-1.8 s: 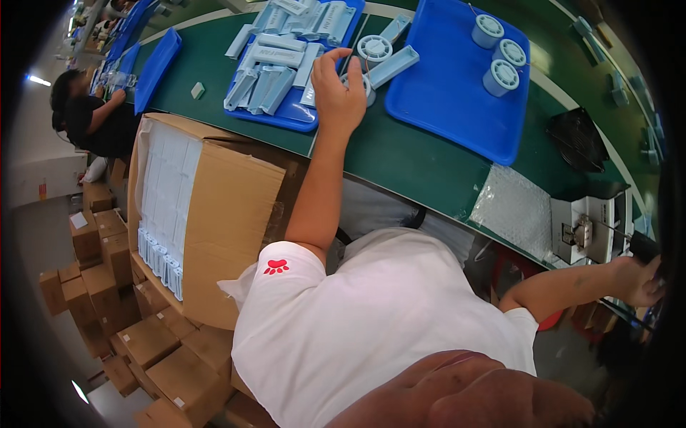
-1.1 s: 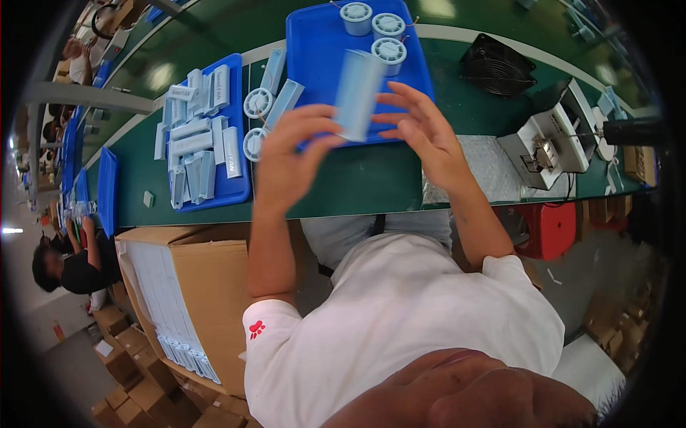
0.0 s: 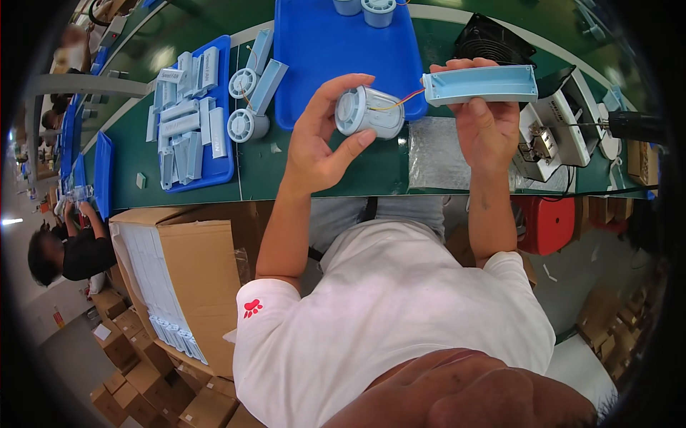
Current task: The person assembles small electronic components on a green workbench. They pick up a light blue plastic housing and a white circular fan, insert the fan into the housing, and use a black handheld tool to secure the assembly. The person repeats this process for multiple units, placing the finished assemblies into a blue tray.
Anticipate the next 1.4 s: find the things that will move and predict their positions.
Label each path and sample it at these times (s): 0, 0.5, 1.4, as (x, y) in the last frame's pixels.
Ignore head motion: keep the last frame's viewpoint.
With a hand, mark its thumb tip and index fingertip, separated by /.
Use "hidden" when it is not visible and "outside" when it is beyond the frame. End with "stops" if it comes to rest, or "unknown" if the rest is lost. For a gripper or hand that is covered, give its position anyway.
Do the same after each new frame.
light blue rectangular handle housing: (481, 85) (441, 110) (424, 119)
round light blue fan head: (369, 112) (363, 118) (371, 129)
left hand: (373, 135)/(360, 76) (373, 142)/(361, 79) (405, 136)/(373, 85)
right hand: (473, 101)/(475, 58) (413, 135)/(424, 85) (393, 140)/(411, 99)

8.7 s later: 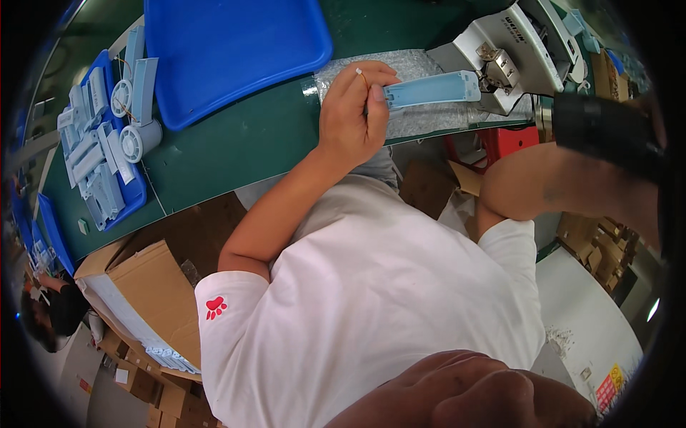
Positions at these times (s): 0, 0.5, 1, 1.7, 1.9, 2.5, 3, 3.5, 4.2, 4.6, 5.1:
light blue rectangular handle housing: (431, 90) (434, 94) (433, 97) (417, 65) (415, 69) (328, 65) (192, 97) (80, 70) (142, 11) (144, 13) (126, 24)
round light blue fan head: hidden hidden hidden (383, 104) (384, 108) (300, 118) (172, 154) (109, 117) (136, 49) (145, 48) (112, 66)
black electric screwdriver: hidden hidden (580, 103) (636, 91) hidden hidden hidden hidden hidden hidden hidden
light blue rectangular handle housing: hidden hidden hidden hidden hidden hidden (59, 129) (59, 129) (59, 129) (59, 129) (71, 114)
left hand: (374, 85)/(392, 81) (377, 88)/(392, 84) (377, 86)/(393, 83) (371, 70)/(376, 70) (371, 72)/(374, 71) (280, 80)/(302, 76) (172, 107)/(201, 86) (107, 138)/(107, 115) (129, 132)/(116, 128) (126, 140)/(113, 137) (97, 97)/(81, 98)

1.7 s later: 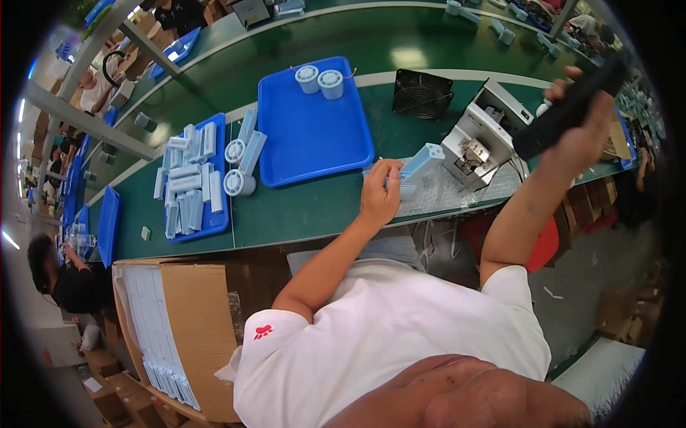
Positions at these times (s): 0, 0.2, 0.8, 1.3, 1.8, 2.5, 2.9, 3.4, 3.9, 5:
light blue rectangular handle housing: (421, 162) (420, 165) (367, 158) (296, 158) (242, 112) (250, 100) (251, 102) (242, 104) stops
round light blue fan head: (401, 187) (402, 190) (351, 185) (275, 185) (235, 153) (241, 127) (247, 130) (230, 128) stops
black electric screwdriver: (570, 107) (553, 78) (575, 92) stops
light blue rectangular handle housing: hidden hidden hidden (175, 146) (175, 146) (175, 146) (175, 146) (182, 144) (246, 144) (389, 116)
round light blue fan head: (331, 83) (331, 83) (331, 83) (331, 83) (331, 83) (331, 83) (331, 83) (331, 83) (331, 83) (325, 170)
left hand: (395, 169)/(400, 170) (396, 170)/(399, 171) (342, 167)/(355, 168) (275, 167)/(295, 162) (219, 170)/(223, 156) (224, 182)/(214, 175) (221, 185)/(212, 178) (204, 146)/(191, 139) (245, 151)/(234, 136) (315, 151)/(317, 149)
right hand: (602, 94)/(591, 69) (542, 70)/(572, 68) (363, 180)/(368, 152) (311, 165)/(302, 138) (245, 113)/(250, 98) (252, 86)/(252, 79) (255, 97)/(250, 91) (290, 115)/(287, 111) (296, 147)/(293, 117) (404, 115)/(409, 94)

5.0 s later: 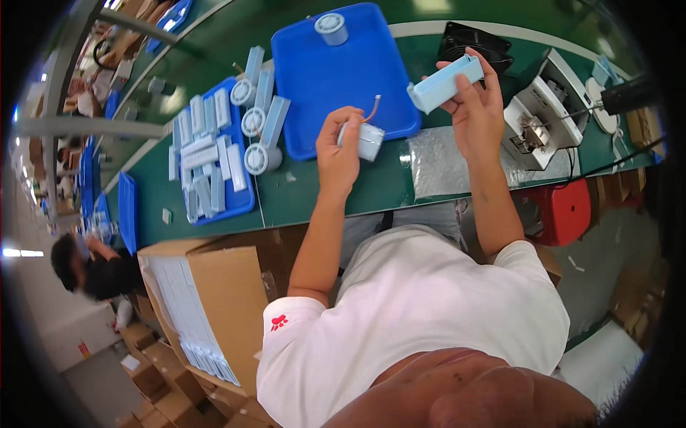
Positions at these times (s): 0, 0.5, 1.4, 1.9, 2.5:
light blue rectangular handle housing: (446, 83) (418, 113) (370, 151) (388, 144) (381, 152)
round light blue fan head: (362, 140) (367, 164) (372, 157) (388, 153) (388, 155)
left hand: (349, 117)/(351, 114) (371, 142)/(364, 134) (405, 158)/(379, 131) (421, 150)/(392, 121) (424, 154)/(393, 123)
right hand: (459, 80)/(461, 52) (437, 96)/(440, 70) (393, 150)/(403, 100) (412, 149)/(422, 101) (411, 158)/(420, 112)

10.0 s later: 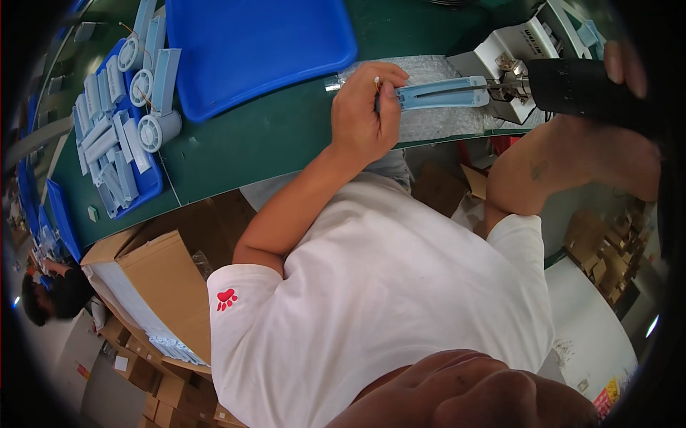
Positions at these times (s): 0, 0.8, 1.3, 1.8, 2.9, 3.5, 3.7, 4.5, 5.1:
black electric screwdriver: (592, 93) (579, 113) (578, 114) (577, 116) hidden hidden hidden hidden hidden
light blue rectangular handle housing: (442, 94) (443, 101) (446, 100) (445, 104) (343, 33) (267, 14) (193, 52) (189, 92) hidden
round light blue fan head: hidden hidden hidden hidden (339, 94) (272, 82) (216, 108) (185, 147) (185, 147)
left hand: (386, 81)/(399, 83) (386, 82)/(397, 84) (388, 84)/(398, 84) (385, 85)/(397, 85) (304, 60)/(328, 43) (247, 77)/(254, 45) (253, 116)/(184, 81) (207, 164)/(178, 129) (215, 165)/(191, 137)

